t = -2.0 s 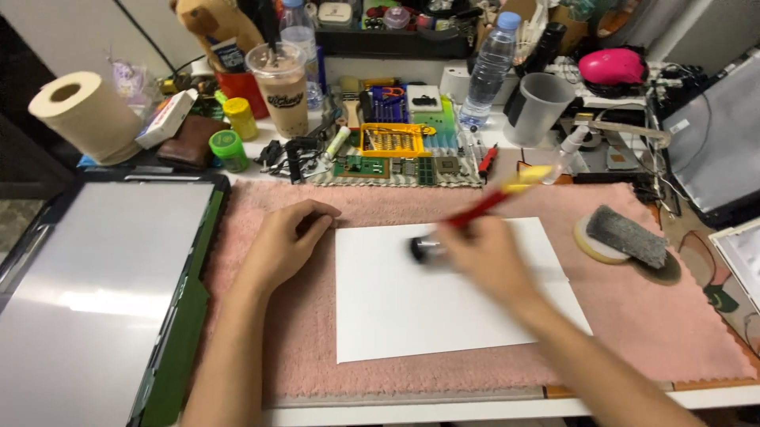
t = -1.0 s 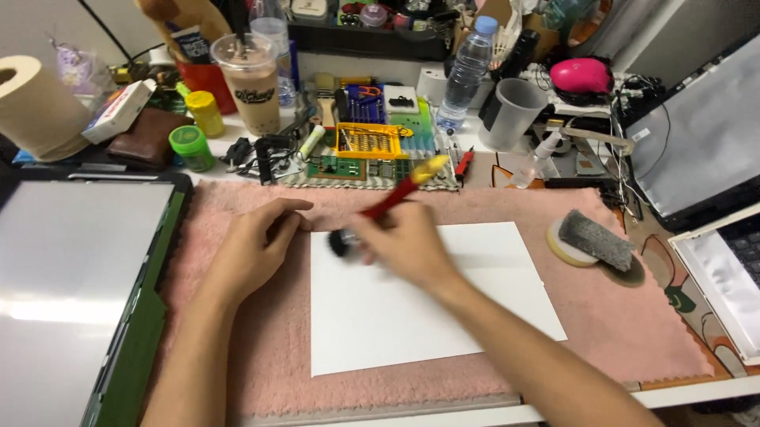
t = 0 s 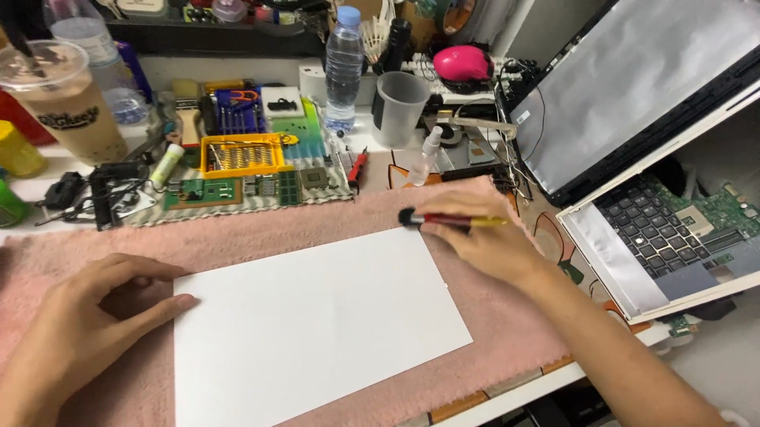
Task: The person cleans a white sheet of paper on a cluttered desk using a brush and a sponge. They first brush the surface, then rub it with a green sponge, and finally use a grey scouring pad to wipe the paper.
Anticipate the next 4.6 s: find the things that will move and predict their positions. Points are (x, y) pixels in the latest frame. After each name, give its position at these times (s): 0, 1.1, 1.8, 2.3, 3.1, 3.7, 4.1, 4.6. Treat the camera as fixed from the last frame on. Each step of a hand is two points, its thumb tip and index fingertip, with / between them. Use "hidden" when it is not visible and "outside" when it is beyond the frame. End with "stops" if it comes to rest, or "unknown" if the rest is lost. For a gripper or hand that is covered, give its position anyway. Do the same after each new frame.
red-handled brush with gold tip: (451, 219) (456, 269) (257, 402) (281, 389) (319, 314) (384, 384) (426, 338) (452, 339)
left hand: (190, 304)/(184, 282) (179, 277)/(182, 273) (173, 272)/(179, 268) (178, 274)/(181, 267) (202, 294)/(191, 268) (205, 297)/(198, 272) (201, 297)/(195, 274) (196, 301)/(190, 281)
right hand: (423, 227)/(412, 216) (406, 290)/(388, 278) outside outside (305, 332)/(310, 338) (390, 382)/(366, 409) (413, 349)/(382, 356) (439, 345)/(418, 356)

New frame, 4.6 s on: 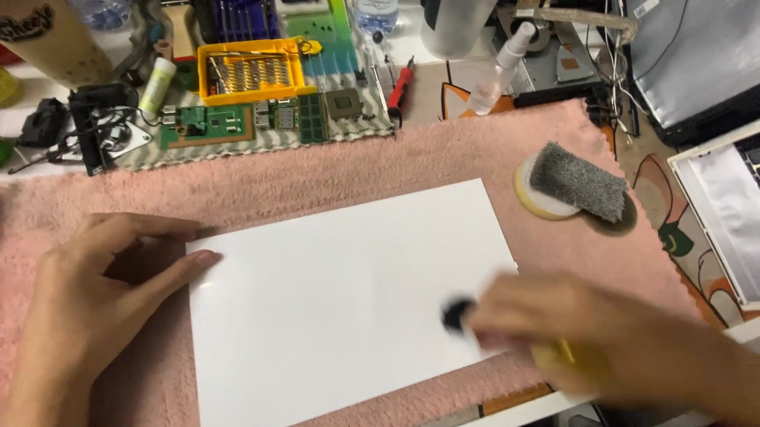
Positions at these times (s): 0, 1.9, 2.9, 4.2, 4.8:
red-handled brush with gold tip: (520, 338) (567, 234) stops
glossy white sheet: (354, 304) hidden (357, 276) (378, 272) (378, 272)
round olive-green sponge: (609, 213) (608, 208) (371, 256) (217, 245) (209, 250)
right hand: (500, 341)/(471, 348) (618, 241)/(624, 204) (368, 309)/(350, 212) (190, 278)/(180, 250) (199, 286)/(184, 264)

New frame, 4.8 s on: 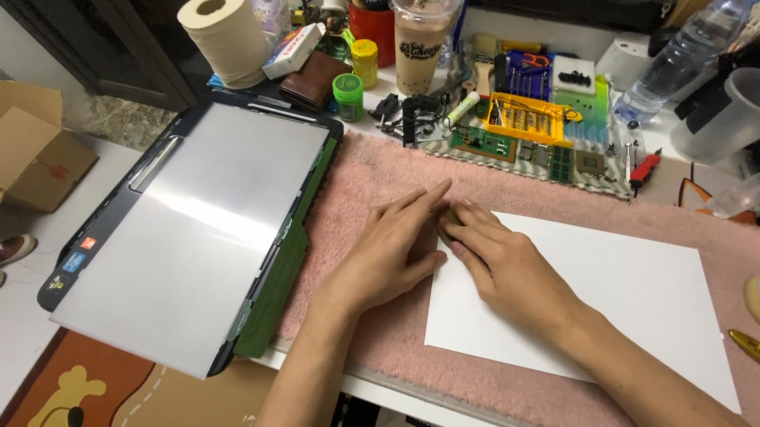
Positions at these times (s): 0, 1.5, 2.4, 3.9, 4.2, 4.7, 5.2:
round olive-green sponge: (454, 228) (446, 341) (487, 232) (547, 304) (530, 240) (531, 263) (537, 346)
left hand: (437, 261)/(447, 186) (446, 245)/(456, 217) (455, 268)/(474, 235) (467, 268)/(486, 245) (504, 288)/(509, 245) stops
right hand: (452, 246)/(439, 229) (434, 383)/(424, 342) (480, 245)/(465, 224) (528, 322)/(517, 283) (515, 254)/(508, 221) (516, 282)/(505, 248) (526, 376)/(511, 331)

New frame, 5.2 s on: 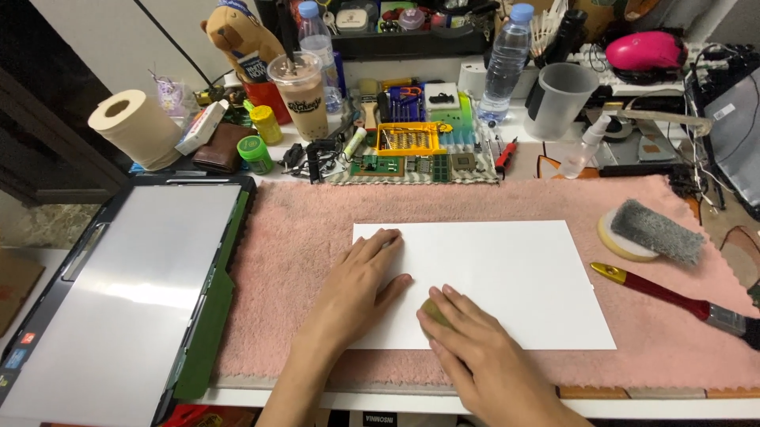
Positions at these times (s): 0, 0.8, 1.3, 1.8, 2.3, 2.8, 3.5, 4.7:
round olive-green sponge: (439, 318) (464, 248) (497, 320) (508, 287) (532, 236) (567, 296) (559, 316) (560, 313)
left hand: (410, 277)/(402, 239) (437, 270)/(435, 234) (439, 267)/(440, 234) (468, 271)/(466, 232) (493, 283)/(492, 234) (494, 285)/(485, 238) (467, 273)/(460, 225) (339, 289)/(348, 254)
right hand: (436, 347)/(417, 312) (454, 260)/(441, 239) (489, 340)/(474, 297) (499, 309)/(483, 276) (519, 245)/(509, 223) (554, 313)/(542, 271) (554, 347)/(540, 301) (556, 347)/(529, 318)

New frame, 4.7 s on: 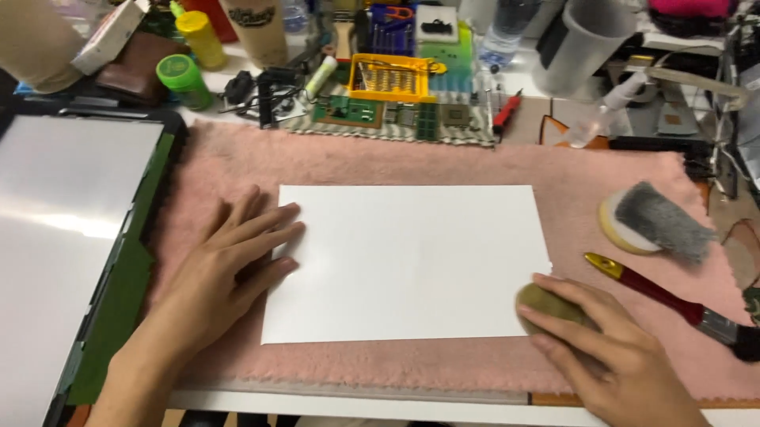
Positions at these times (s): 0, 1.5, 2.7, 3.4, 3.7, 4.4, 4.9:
glossy white sheet: (410, 262) (410, 262) (410, 262) (410, 262) (410, 262) (410, 262) (394, 252)
round olive-green sponge: (547, 310) (332, 252) (286, 230) (387, 206) (310, 211) (579, 194) (557, 325)
left hand: (293, 268)/(306, 226) (309, 321)/(288, 188) (308, 291)/(262, 166) (317, 296)/(297, 248) (312, 297)/(275, 259) (288, 252)/(259, 213) (274, 254)/(266, 227)
right hand: (537, 345)/(511, 311) (330, 283)/(300, 252) (293, 261)/(272, 239) (384, 228)/(365, 203) (306, 230)/(290, 208) (555, 200)/(546, 173) (534, 354)/(525, 307)

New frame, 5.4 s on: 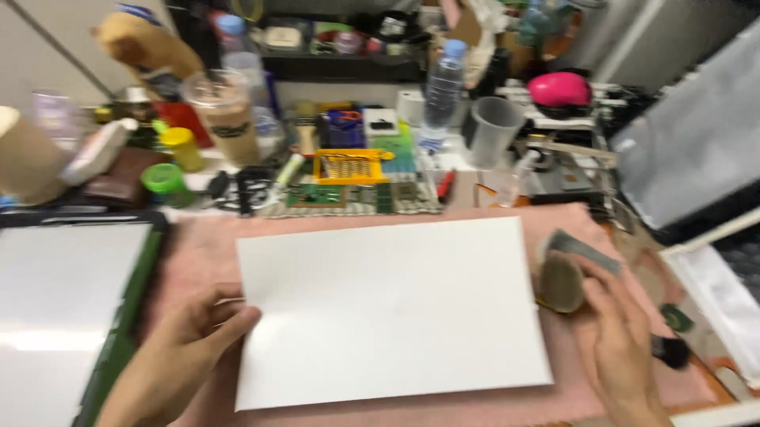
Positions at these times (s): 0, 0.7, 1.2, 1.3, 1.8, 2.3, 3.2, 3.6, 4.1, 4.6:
round olive-green sponge: (560, 283) (572, 285) (570, 285) (574, 284) (381, 289) (286, 279) (295, 393) (307, 281) (336, 421) (292, 377)
left hand: (255, 313)/(271, 298) (247, 311)/(264, 297) (250, 310)/(265, 298) (255, 311)/(269, 295) (275, 329)/(264, 298) (297, 348)/(262, 251) (276, 298)/(295, 287) (275, 306)/(289, 275) (278, 307)/(285, 273) (255, 300)/(284, 274)
right hand: (587, 284)/(574, 261) (602, 286)/(586, 264) (601, 286)/(587, 270) (604, 287)/(593, 269) (379, 310)/(371, 271) (276, 293)/(273, 262) (298, 425)/(275, 390) (300, 297)/(289, 268) outside/(315, 394) (290, 418)/(267, 386)

